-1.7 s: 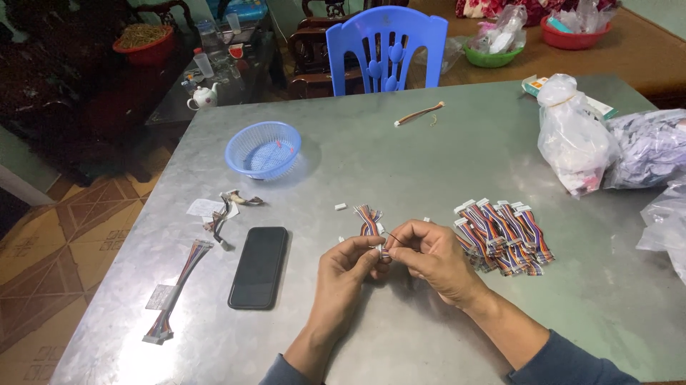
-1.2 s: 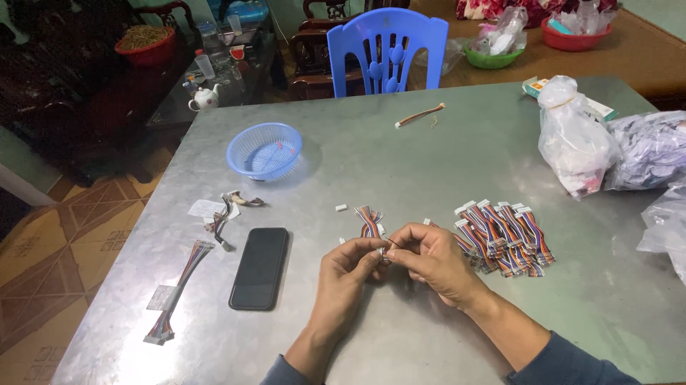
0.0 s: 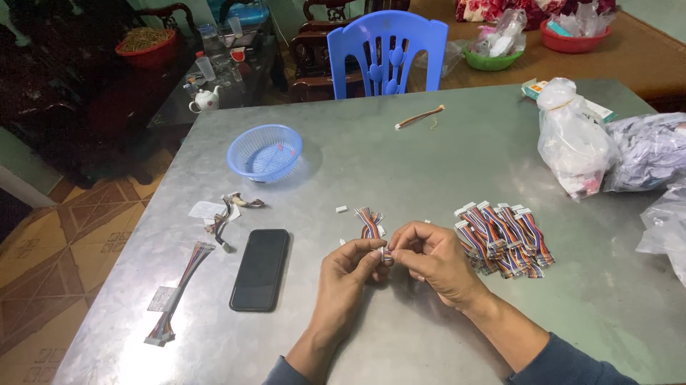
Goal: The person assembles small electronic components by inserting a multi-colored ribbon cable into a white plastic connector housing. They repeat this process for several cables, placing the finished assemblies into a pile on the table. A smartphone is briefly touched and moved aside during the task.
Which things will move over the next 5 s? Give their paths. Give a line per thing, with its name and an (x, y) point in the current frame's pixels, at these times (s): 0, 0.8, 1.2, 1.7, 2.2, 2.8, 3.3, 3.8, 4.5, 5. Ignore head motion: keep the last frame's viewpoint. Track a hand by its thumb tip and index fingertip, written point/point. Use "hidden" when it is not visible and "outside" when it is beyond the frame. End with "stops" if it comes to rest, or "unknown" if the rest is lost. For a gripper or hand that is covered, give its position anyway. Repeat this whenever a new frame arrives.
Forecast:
multi-colored ribbon cable with white connectors: (390, 257) (388, 255) (437, 236) (450, 235) stops
multi-colored ribbon cable with white connectors: (369, 221) (369, 221) (369, 221) (369, 221) (370, 232) (368, 228) (373, 234) (381, 248) (392, 243) (405, 230)
left hand: (378, 253)/(385, 246) (378, 253)/(382, 249) (355, 254)/(364, 239) (354, 269)/(363, 244) (351, 268)/(371, 251) (355, 267)/(374, 250) (360, 266)/(367, 249) (381, 261)/(383, 273) (386, 261)/(393, 267) (383, 264)/(383, 266)
right hand: (390, 253)/(399, 257) (386, 254)/(389, 257) (428, 247)/(432, 253) (392, 253)/(371, 236) (387, 238)/(374, 232) (377, 231)/(382, 237) (377, 224)/(385, 233) (391, 242)/(392, 254) (385, 238)/(388, 243) (397, 236)/(402, 237)

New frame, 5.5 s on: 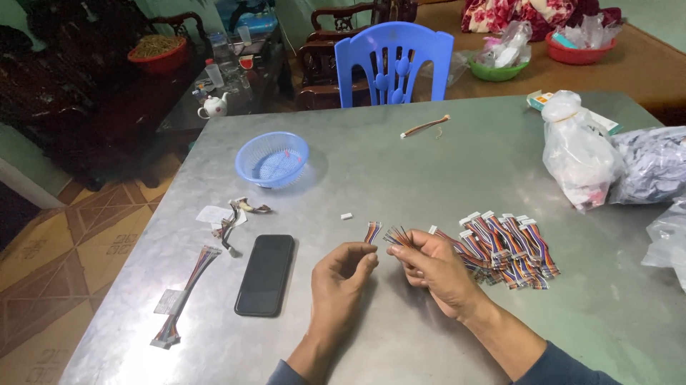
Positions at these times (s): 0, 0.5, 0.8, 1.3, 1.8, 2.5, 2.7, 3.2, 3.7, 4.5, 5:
small white plastic connector housing: (366, 255) (378, 255) (381, 254) (370, 249) (373, 250) (372, 253) (378, 255) stops
right hand: (391, 249)/(397, 254) (386, 257)/(390, 267) (388, 256)/(390, 253) (389, 254)/(387, 252) (387, 260)/(387, 261) (384, 258)/(386, 267) (384, 256)/(383, 262) (384, 256)/(384, 261) stops

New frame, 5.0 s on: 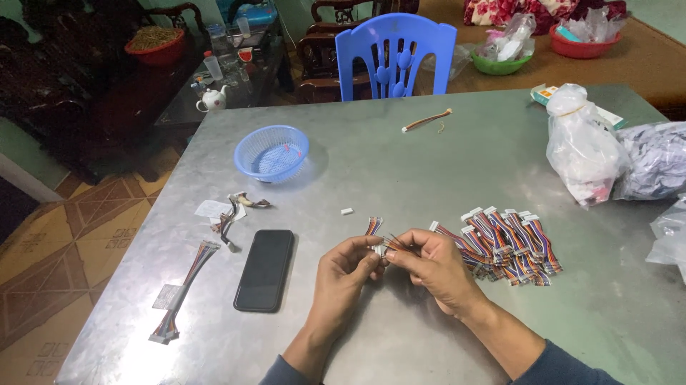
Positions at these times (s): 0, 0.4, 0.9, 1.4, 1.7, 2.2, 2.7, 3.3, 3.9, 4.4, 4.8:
left hand: (378, 255)/(384, 241) (378, 252)/(380, 246) (381, 252)/(384, 255) (376, 255)/(382, 242) (378, 256)/(384, 242) (378, 254)/(383, 242) (380, 251)/(381, 252) (379, 255)/(384, 244) (378, 254)/(385, 243) (381, 251)/(382, 253) (381, 256)/(383, 246)

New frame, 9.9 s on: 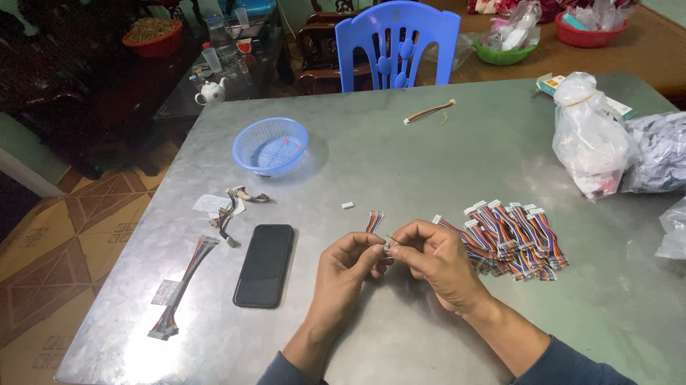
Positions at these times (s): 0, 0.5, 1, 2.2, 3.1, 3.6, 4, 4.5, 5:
multi-colored ribbon cable with white connectors: (392, 247) (393, 249) (391, 250) (390, 254) (388, 252) (447, 232) (453, 248) stops
multi-colored ribbon cable: (374, 222) (374, 222) (374, 222) (374, 222) (374, 222) (374, 222) (368, 233) (377, 268) (375, 270)
small white plastic connector housing: (385, 248) (383, 246) (383, 247) (383, 248) (382, 249) (426, 240) (429, 235) stops
left hand: (381, 246)/(384, 247) (379, 246)/(384, 241) (379, 247)/(382, 243) (380, 249)/(385, 245) (380, 248)/(383, 246) (327, 249)/(334, 230) (342, 256)/(348, 233) (352, 257)/(358, 243) (354, 256)/(359, 244)
right hand: (391, 249)/(395, 251) (394, 248)/(402, 253) (393, 252)/(402, 256) (398, 249)/(403, 254) (388, 251)/(393, 254) (427, 233)/(437, 230) (383, 272)/(363, 256) (390, 266)/(377, 264) (385, 271)/(387, 273)

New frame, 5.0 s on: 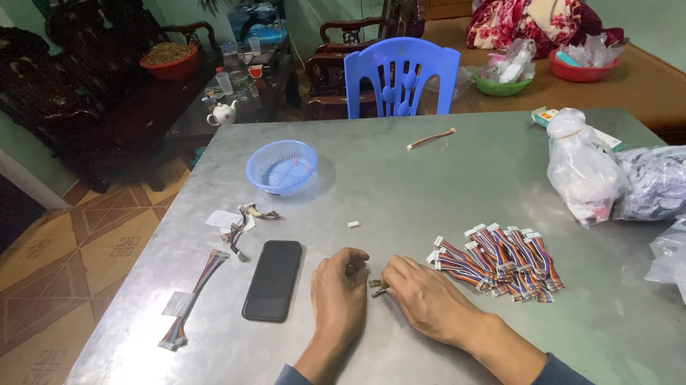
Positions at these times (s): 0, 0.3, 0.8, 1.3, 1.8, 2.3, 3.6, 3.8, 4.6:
multi-colored ribbon cable: (382, 287) (408, 257) (405, 254) (410, 261) (413, 264) (396, 252) (398, 256) (397, 254) (409, 266)
left hand: (361, 273)/(366, 262) (362, 271)/(369, 256) (405, 271)/(402, 266) (400, 274)/(391, 269) (422, 295)/(399, 284) (398, 270)/(398, 276) (391, 266)/(391, 276) (387, 263)/(392, 274) (402, 274)/(404, 285)
right hand: (391, 288)/(392, 291) (406, 251)/(405, 255) (410, 241)/(410, 247) (406, 248)/(413, 238) (407, 249)/(421, 240) (396, 258)/(389, 250) (396, 258)/(405, 270) (398, 257)/(407, 268) (399, 255)/(402, 262)

